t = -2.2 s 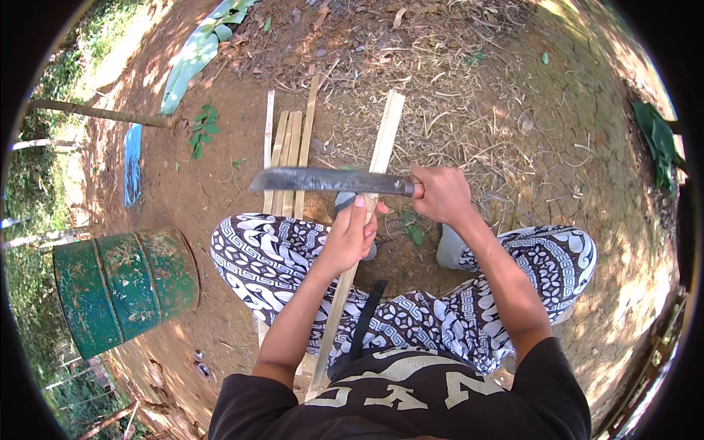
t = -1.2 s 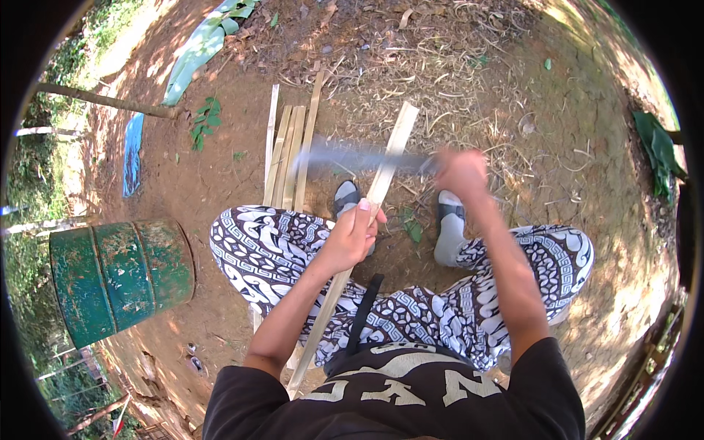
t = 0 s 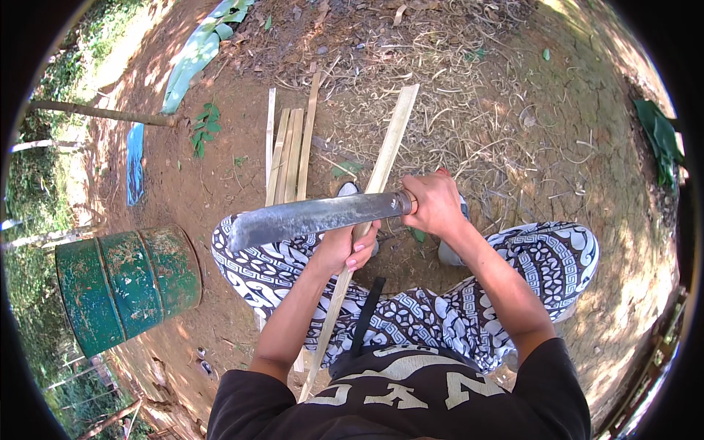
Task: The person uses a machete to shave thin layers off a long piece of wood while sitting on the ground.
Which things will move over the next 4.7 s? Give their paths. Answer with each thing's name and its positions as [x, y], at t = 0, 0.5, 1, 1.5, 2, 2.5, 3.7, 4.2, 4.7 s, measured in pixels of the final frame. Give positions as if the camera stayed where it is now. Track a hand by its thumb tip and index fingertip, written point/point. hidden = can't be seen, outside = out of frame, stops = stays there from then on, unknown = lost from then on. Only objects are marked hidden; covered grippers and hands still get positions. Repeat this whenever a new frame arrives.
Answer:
machete with reddish handle: [341, 211] [354, 171] [380, 130] [497, 98] [448, 104] [341, 201] [464, 101] [345, 188] [354, 173]
long pale bamboo strip: [356, 240] [351, 234] [347, 223] [345, 238] [353, 229] [361, 230] [359, 247] [358, 233] [359, 235]
left hand: [360, 206]/[378, 223] [349, 193]/[367, 212] [339, 192]/[357, 212] [342, 201]/[357, 224] [346, 195]/[383, 209] [383, 221]/[380, 216] [381, 240]/[378, 221] [375, 216]/[373, 197] [375, 217]/[368, 207]
right hand: [406, 204]/[412, 192] [418, 182]/[425, 175] [438, 165]/[440, 165] [489, 134]/[491, 142] [460, 152]/[468, 159] [406, 204]/[412, 196] [486, 135]/[487, 136] [410, 197]/[415, 195] [421, 183]/[423, 182]

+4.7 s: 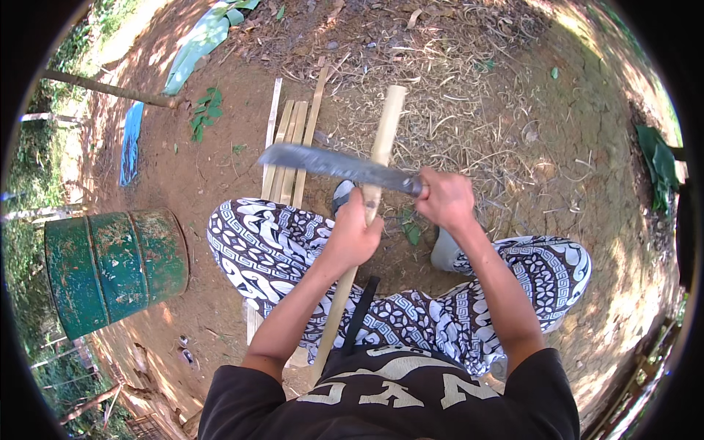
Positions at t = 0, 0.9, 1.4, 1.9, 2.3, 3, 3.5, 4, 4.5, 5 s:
machete with reddish handle: [361, 170] [380, 140] [416, 124] [411, 135] [353, 182] [481, 111] [346, 194] [498, 104] [356, 184] [409, 123]
long pale bamboo strip: [361, 233] [354, 235] [351, 242] [352, 232] [354, 233] [353, 227] [350, 229] [344, 232] [355, 235] [345, 237]
left hand: [379, 216]/[372, 205] [379, 219]/[379, 213] [371, 240]/[367, 231] [372, 222]/[378, 216] [376, 217]/[382, 208] [372, 200]/[385, 202] [357, 195]/[373, 210] [342, 196]/[368, 219] [355, 193]/[376, 220] [349, 190]/[368, 214]
right hand: [426, 187]/[428, 186] [431, 176]/[436, 176] [459, 157]/[463, 159] [445, 171]/[448, 173] [424, 196]/[426, 191] [475, 148]/[479, 156] [411, 201]/[415, 193] [500, 138]/[501, 143] [425, 192]/[431, 187] [455, 159]/[456, 158]

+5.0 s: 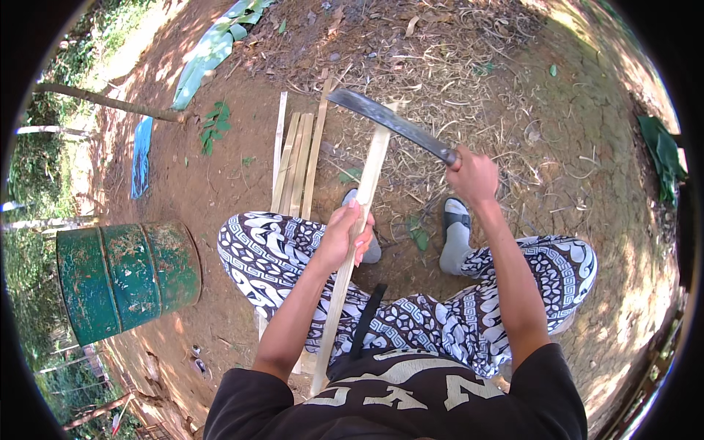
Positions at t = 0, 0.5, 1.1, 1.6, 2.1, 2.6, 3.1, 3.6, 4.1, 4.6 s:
machete with reddish handle: [409, 131] [531, 118] [341, 211] [444, 109] [338, 214] [490, 114] [340, 205] [482, 107] [346, 208] [368, 175]
long pale bamboo strip: [350, 244] [351, 245] [356, 237] [355, 241] [361, 235] [353, 248] [363, 233] [345, 227] [358, 236] [370, 241]
left hand: [352, 198]/[371, 221] [353, 206]/[369, 233] [357, 202]/[366, 228] [360, 199]/[366, 226] [360, 192]/[376, 223] [357, 212]/[365, 240] [362, 195]/[372, 221] [350, 193]/[354, 220] [358, 198]/[369, 225] [374, 201]/[382, 232]
right hand: [455, 164]/[457, 162] [520, 145]/[519, 153] [407, 213]/[411, 205] [473, 151]/[475, 156] [405, 215]/[408, 208] [499, 145]/[501, 146] [405, 210]/[408, 201] [487, 147]/[491, 157] [414, 200]/[389, 152] [443, 180]/[413, 126]

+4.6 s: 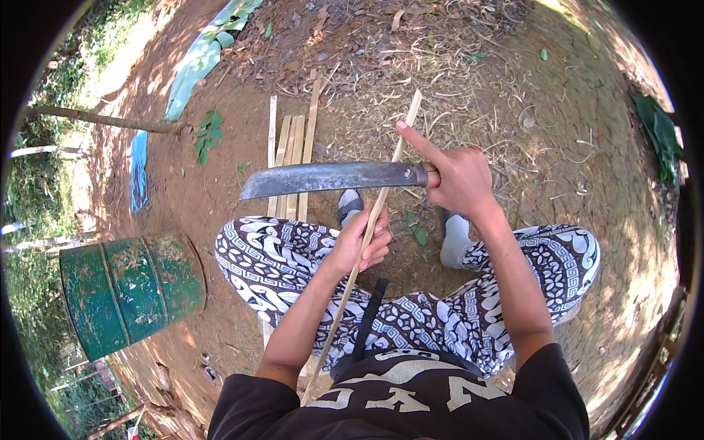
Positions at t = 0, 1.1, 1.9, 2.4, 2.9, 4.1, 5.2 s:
machete with reddish handle: [359, 175] [471, 139] [335, 205] [398, 147] [417, 117] [350, 207] [357, 164]
long pale bamboo strip: [365, 242] [351, 234] [353, 238] [351, 236] [351, 233] [352, 239] [351, 244]
left hand: [367, 201]/[377, 231] [348, 189]/[361, 218] [352, 200]/[364, 227] [362, 198]/[366, 223] [354, 193]/[361, 218] [355, 201]/[363, 227] [348, 186]/[374, 193]
right hand: [437, 174]/[400, 122] [463, 186]/[413, 142] [405, 217]/[406, 209] [449, 165]/[453, 164] [444, 160]/[449, 161] [409, 205]/[416, 200] [408, 190]/[421, 189]

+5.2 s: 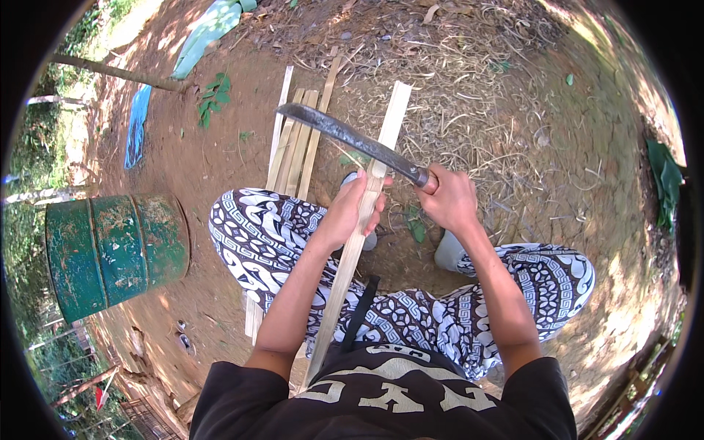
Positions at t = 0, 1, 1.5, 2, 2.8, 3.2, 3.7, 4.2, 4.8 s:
machete with reddish handle: [374, 150] [418, 141] [419, 142] [419, 142] [476, 110] [382, 147] [353, 187] [450, 135] [456, 131]
long pale bamboo strip: [357, 231] [375, 234] [371, 242] [376, 238] [381, 225] [378, 183] [377, 206] [370, 217] [383, 221]
left hand: [364, 171]/[388, 183] [177, 223]/[189, 165] unknown
right hand: [423, 185]/[435, 187] [394, 199]/[411, 211] [393, 198]/[413, 212] [395, 200]/[411, 212] [452, 153]/[461, 177] [421, 190]/[429, 191] [415, 206]/[420, 195] [480, 166]/[485, 161] [489, 154]/[492, 158]

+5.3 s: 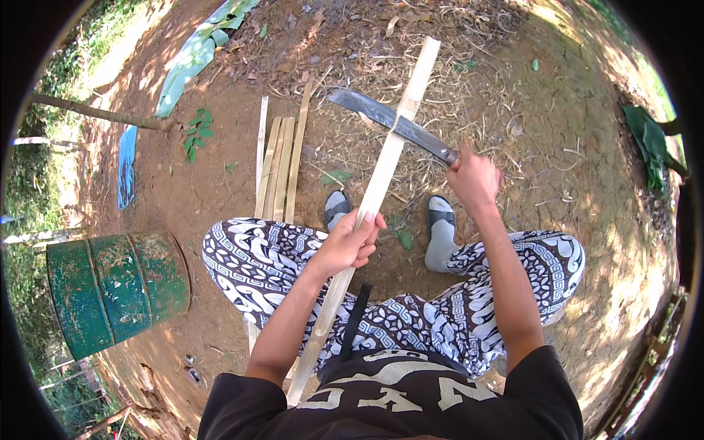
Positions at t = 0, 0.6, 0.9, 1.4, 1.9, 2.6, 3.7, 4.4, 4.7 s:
machete with reddish handle: [411, 132] [381, 177] [483, 123] [395, 126] [480, 92] [346, 194] [349, 208] [525, 126] [409, 117]
long pale bamboo strip: [365, 220] [367, 223] [352, 222] [359, 209] [411, 196] [379, 187] [370, 189] [346, 183] [370, 186]
left hand: [375, 214]/[381, 228] [370, 225]/[376, 241] [359, 217]/[372, 229] [352, 187]/[375, 193] [392, 246]/[396, 255] [378, 219]/[378, 226] [375, 217]/[376, 224] [358, 207]/[360, 212] [381, 213]/[378, 204]
right hand: [451, 163]/[458, 164] [440, 172]/[449, 170] [484, 149]/[485, 156] [393, 173]/[399, 185] [451, 130]/[453, 143] [401, 205]/[405, 199] [400, 214]/[403, 206] [509, 147]/[508, 154] [397, 156]/[397, 168]

